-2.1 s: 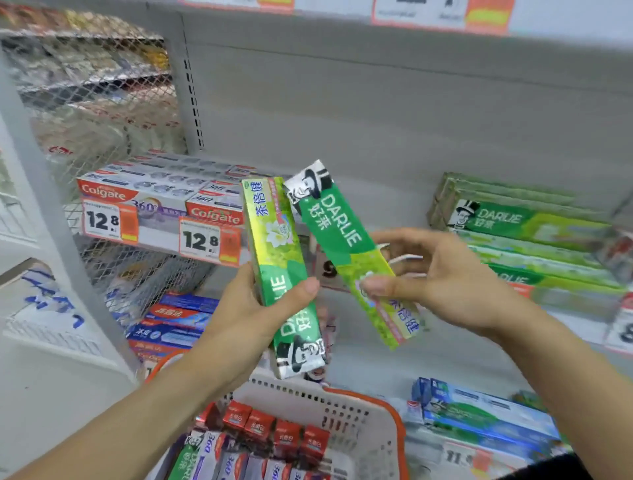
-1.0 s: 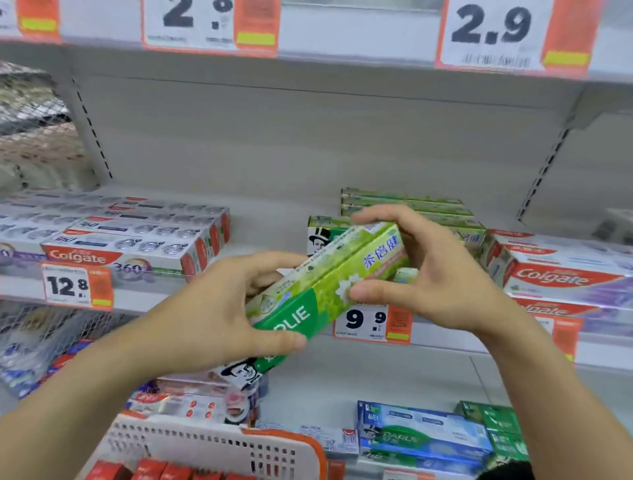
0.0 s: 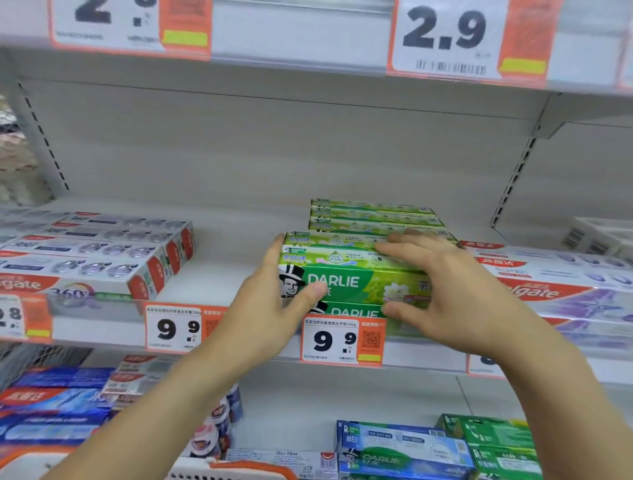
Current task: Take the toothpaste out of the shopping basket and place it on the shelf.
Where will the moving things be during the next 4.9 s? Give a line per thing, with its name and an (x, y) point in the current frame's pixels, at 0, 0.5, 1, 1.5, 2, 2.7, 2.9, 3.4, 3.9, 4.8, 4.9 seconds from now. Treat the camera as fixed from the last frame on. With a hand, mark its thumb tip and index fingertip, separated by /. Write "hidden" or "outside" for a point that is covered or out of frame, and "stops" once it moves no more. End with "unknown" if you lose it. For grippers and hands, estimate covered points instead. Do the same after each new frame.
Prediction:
green Darlie toothpaste box: (358, 275) (366, 274) (367, 275) (369, 275) (370, 273) (363, 258) hidden hidden hidden hidden hidden
left hand: (320, 283)/(298, 232) (332, 292)/(314, 226) (333, 300)/(329, 245) (332, 295)/(334, 242) (324, 300)/(306, 243) outside outside outside outside outside outside
right hand: (379, 306)/(373, 239) (367, 325)/(373, 223) (363, 319)/(378, 223) (359, 318)/(372, 225) (357, 299)/(366, 224) outside outside outside outside outside outside

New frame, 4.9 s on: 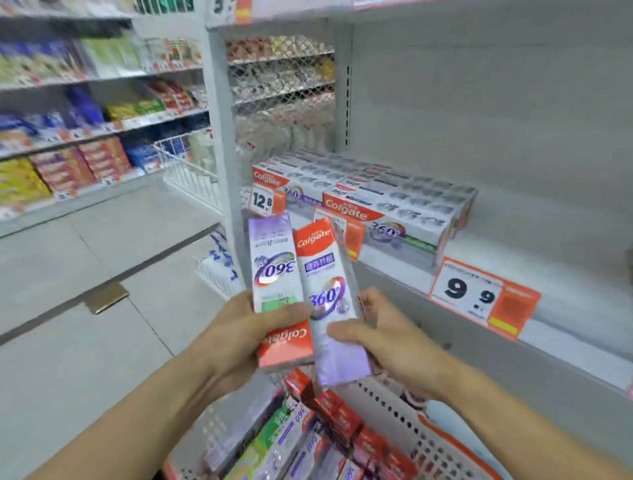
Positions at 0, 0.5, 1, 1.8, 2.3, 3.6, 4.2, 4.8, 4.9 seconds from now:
Colgate 360 toothpaste box with green label: (279, 290) (255, 224) (235, 221) (243, 218) (248, 192) (267, 173) (286, 164) (296, 150) (295, 150)
Colgate 360 toothpaste box with purple label: (331, 300) (307, 238) (284, 227) (356, 232) (314, 206) (340, 152) (338, 146) stops
left hand: (320, 326)/(318, 304) (290, 250)/(288, 234) (273, 256)/(281, 237) (282, 250)/(285, 237) (296, 215)/(287, 203) (292, 193)/(286, 175) (276, 175)/(283, 165) (265, 170)/(268, 148) (258, 162)/(269, 155)
right hand: (319, 336)/(338, 315) (315, 241)/(307, 230) (250, 256)/(303, 229) (385, 210)/(417, 173) (317, 232)/(350, 210) (353, 160)/(364, 154) (306, 130)/(329, 142) (338, 144)/(350, 146) (334, 159)/(353, 145)

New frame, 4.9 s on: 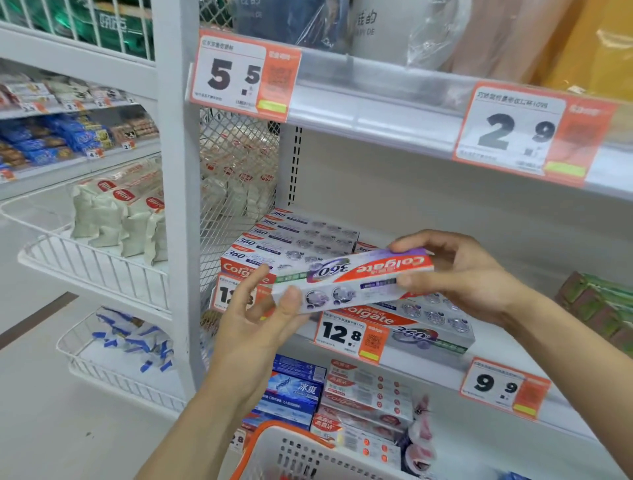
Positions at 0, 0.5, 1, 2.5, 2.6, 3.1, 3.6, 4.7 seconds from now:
Colgate 360 toothpaste box with green label: (352, 280) (353, 334) (369, 303) (397, 250) (398, 246) (395, 252) (405, 245) (397, 251)
left hand: (298, 294)/(277, 261) (304, 298)/(287, 268) (354, 383)/(340, 338) (348, 247)/(339, 227) (347, 247)/(339, 225) (349, 247)/(339, 226) (350, 247)/(349, 226) (349, 248)/(346, 229)
right hand: (407, 295)/(396, 261) (383, 344)/(360, 297) (392, 286)/(379, 277) (412, 257)/(406, 235) (411, 256)/(404, 236) (407, 258)/(397, 245) (423, 238)/(415, 225) (426, 264)/(422, 224)

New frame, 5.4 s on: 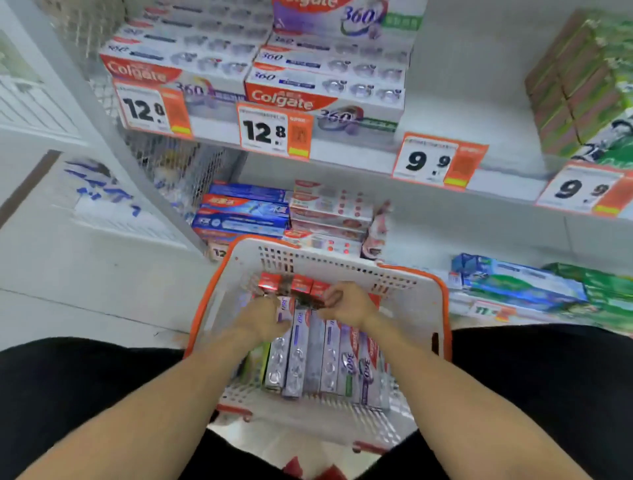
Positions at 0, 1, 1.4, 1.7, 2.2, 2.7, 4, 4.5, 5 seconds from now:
Colgate 360 toothpaste box with purple label: (279, 344) (261, 340) (248, 291) (214, 235) (192, 101) (199, 117) (187, 62) outside outside
Colgate 360 toothpaste box with green label: (298, 351) (294, 349) (290, 290) (266, 243) outside (326, 15) stops
left hand: (288, 319)/(278, 312) (263, 343)/(258, 335) (276, 289)/(269, 265) (257, 246)/(235, 211) (207, 94)/(189, 81) (206, 109)/(189, 91) (162, 53)/(156, 16) (157, 35)/(144, 8) (223, 87)/(207, 40)
right hand: (325, 322)/(327, 308) (291, 333)/(304, 327) (281, 272)/(277, 265) (264, 215)/(254, 223) outside (348, 33)/outside (214, 139)/(196, 24) (189, 6)/outside outside

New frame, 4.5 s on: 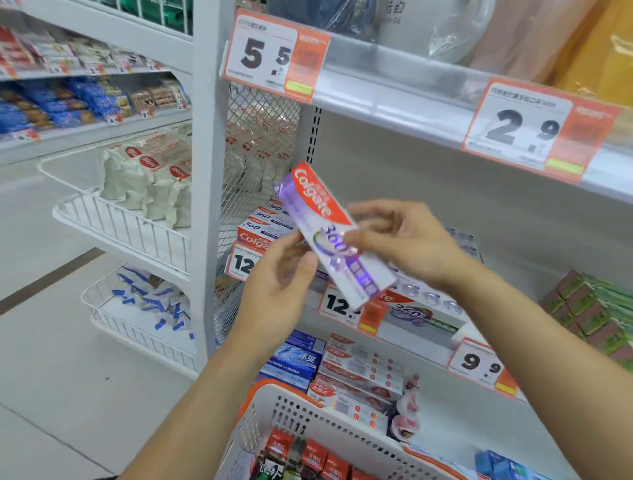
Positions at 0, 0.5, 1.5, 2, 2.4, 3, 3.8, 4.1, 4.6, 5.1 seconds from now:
Colgate 360 toothpaste box with purple label: (334, 238) (320, 170) (326, 194) (325, 193) (314, 184) stops
left hand: (318, 253)/(311, 233) (326, 272)/(320, 238) (323, 274)/(319, 235) (323, 275)/(319, 235) (320, 264)/(316, 258) outside outside outside outside outside
right hand: (345, 242)/(344, 216) (330, 179)/(323, 152) (335, 197)/(335, 183) (335, 196)/(335, 186) (337, 224)/(338, 223) outside outside outside outside outside

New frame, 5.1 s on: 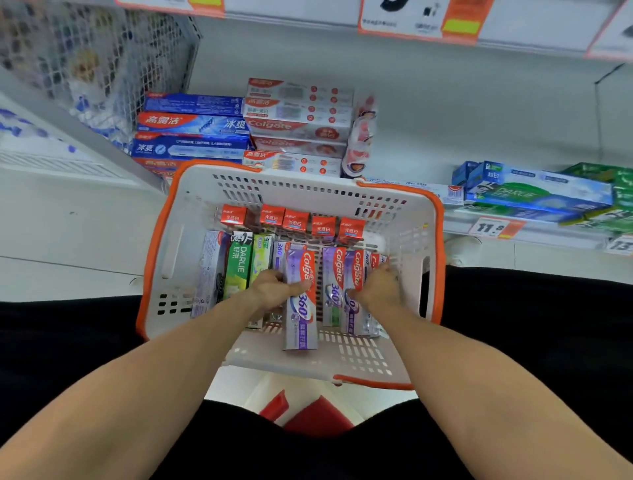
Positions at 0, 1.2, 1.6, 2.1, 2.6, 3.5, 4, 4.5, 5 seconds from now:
Colgate 360 toothpaste box with purple label: (301, 299) (288, 291) (266, 272) (70, 110) outside outside outside outside outside
Colgate 360 toothpaste box with purple label: (353, 292) (332, 290) (317, 295) (40, 129) hidden outside hidden hidden hidden
left hand: (310, 284)/(302, 285) (298, 278)/(288, 283) (285, 249)/(282, 254) (82, 78)/(83, 43) outside outside outside outside outside
right hand: (340, 295)/(379, 272) (331, 281)/(347, 275) (310, 278)/(304, 268) (160, 172)/(152, 119) unknown

